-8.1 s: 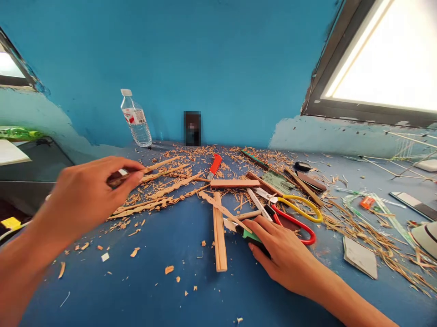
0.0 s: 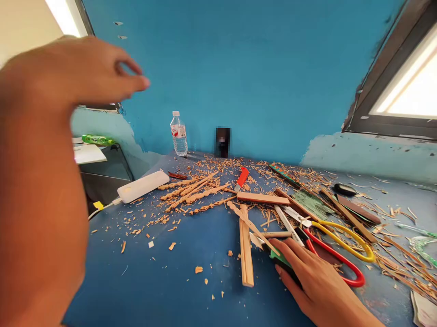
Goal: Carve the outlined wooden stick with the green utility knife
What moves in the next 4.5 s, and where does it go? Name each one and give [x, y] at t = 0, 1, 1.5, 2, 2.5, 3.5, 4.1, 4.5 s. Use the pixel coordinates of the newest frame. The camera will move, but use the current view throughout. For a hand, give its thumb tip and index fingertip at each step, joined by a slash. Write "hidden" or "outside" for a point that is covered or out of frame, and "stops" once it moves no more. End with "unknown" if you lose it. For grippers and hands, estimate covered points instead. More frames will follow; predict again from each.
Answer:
wooden stick with black outline: [245, 245] [245, 245] [254, 258] [228, 220] [232, 237] [243, 225] [197, 215] [195, 228]
green utility knife: [281, 260] [278, 277] [309, 275] [296, 260] [284, 247] [299, 253] [308, 257] [261, 222]
thin carved wooden stick: [251, 226] [222, 209] [200, 184] stops
right hand: [282, 261]/[269, 241] [283, 279]/[262, 259] [302, 277]/[289, 249] unknown

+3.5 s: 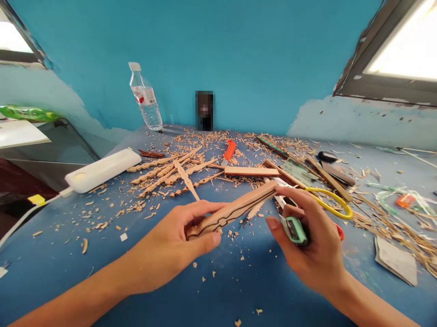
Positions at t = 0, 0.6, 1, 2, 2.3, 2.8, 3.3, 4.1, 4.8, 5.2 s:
green utility knife: [292, 227] [304, 233] [254, 203] [303, 136] [271, 128] [269, 120] [271, 124] [287, 134] [280, 138] [263, 126]
left hand: [229, 232]/[230, 208] [179, 190]/[178, 185] [179, 199]/[185, 185] unknown
right hand: [272, 222]/[274, 191] [277, 222]/[274, 212] [249, 203]/[244, 209] [295, 144]/[320, 147] [270, 133]/[283, 134] [264, 132]/[280, 130] [265, 138]/[286, 138] [277, 150]/[281, 148] [268, 149]/[281, 149] [264, 129]/[266, 132]

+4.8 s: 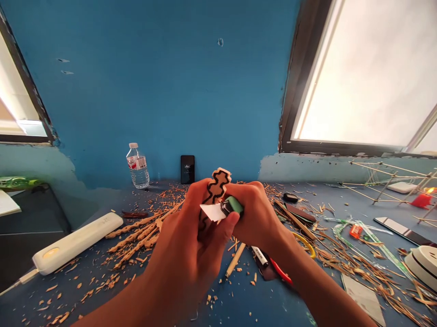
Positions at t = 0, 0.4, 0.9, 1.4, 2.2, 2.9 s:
wooden stick with black outline: [212, 202] [208, 199] [202, 200] [211, 198] [203, 196] [200, 207]
green utility knife: [228, 207] [223, 195] [235, 187] [233, 201] [239, 198] [237, 189]
left hand: [234, 212]/[226, 201] [227, 195]/[223, 190] [232, 198]/[218, 190] [239, 208]/[216, 215] [241, 212]/[210, 208] [241, 207]/[214, 205]
right hand: [222, 215]/[229, 215] [224, 197]/[225, 199] [218, 188]/[233, 199] [229, 205]/[240, 207] [231, 206]/[239, 206] [225, 188]/[241, 197]

